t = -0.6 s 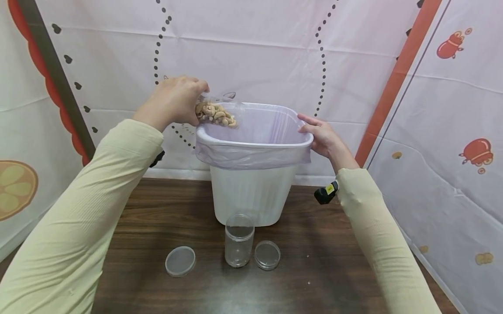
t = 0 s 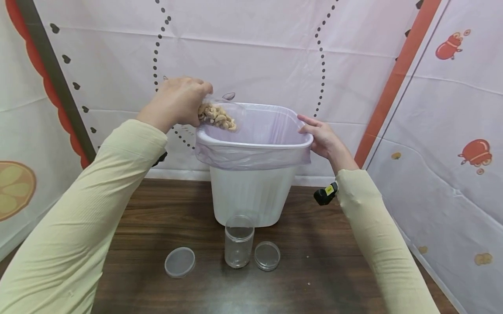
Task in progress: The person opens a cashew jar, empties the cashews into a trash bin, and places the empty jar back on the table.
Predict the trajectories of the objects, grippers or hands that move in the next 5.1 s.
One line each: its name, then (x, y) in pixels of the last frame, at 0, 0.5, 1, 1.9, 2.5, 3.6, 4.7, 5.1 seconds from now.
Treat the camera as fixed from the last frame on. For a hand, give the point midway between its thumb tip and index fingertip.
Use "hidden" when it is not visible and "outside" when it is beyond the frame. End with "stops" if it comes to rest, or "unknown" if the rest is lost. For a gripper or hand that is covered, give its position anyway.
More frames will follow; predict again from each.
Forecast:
pile of cashews: (216, 117) (217, 118) (219, 120) (227, 128) (227, 129) (226, 134) stops
left hand: (200, 110) (202, 110) (201, 109) (202, 111) (201, 111) (208, 115) (203, 111) (213, 104)

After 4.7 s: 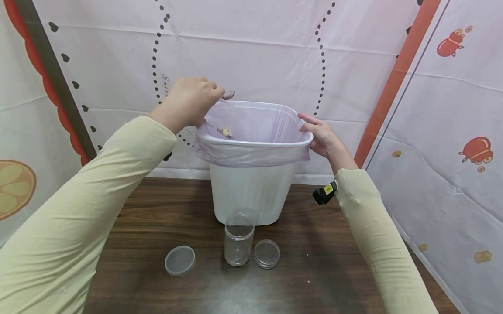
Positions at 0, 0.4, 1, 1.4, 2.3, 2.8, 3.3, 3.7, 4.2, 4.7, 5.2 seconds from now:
clear plastic cashew jar: (220, 116) (220, 118) (218, 115) (218, 112) (218, 114) (212, 112) (208, 110) (203, 107) (191, 108) (181, 109) (168, 120)
left hand: (203, 110) (212, 102) (208, 99) (203, 97) (201, 99) (192, 99) (186, 105) (181, 107) (173, 111) (161, 117) (152, 130)
right hand: (296, 123) (297, 123) (297, 123) (297, 123) (297, 123) (297, 118) (298, 118) (302, 114) (305, 108) (295, 108) (281, 117)

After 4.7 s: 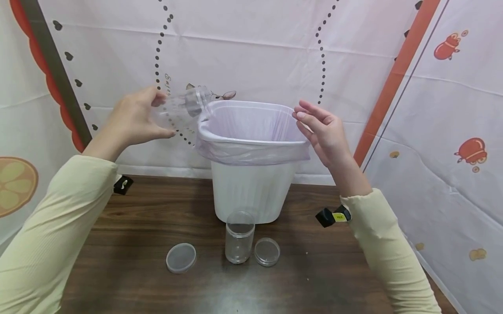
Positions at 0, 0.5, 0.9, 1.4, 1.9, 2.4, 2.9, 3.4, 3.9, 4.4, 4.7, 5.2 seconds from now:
clear plastic cashew jar: (184, 108) (172, 118) (159, 128) (145, 147) (136, 165) (137, 183) (143, 201) (144, 217) (147, 227) (148, 233) (150, 235) (150, 237)
left hand: (165, 115) (155, 128) (148, 141) (138, 161) (134, 178) (134, 195) (143, 214) (145, 229) (147, 239) (150, 244) (151, 246) (149, 249)
right hand: (296, 108) (283, 116) (265, 132) (253, 148) (257, 162) (265, 171) (271, 178) (278, 185) (282, 191) (287, 196) (289, 197) (291, 200)

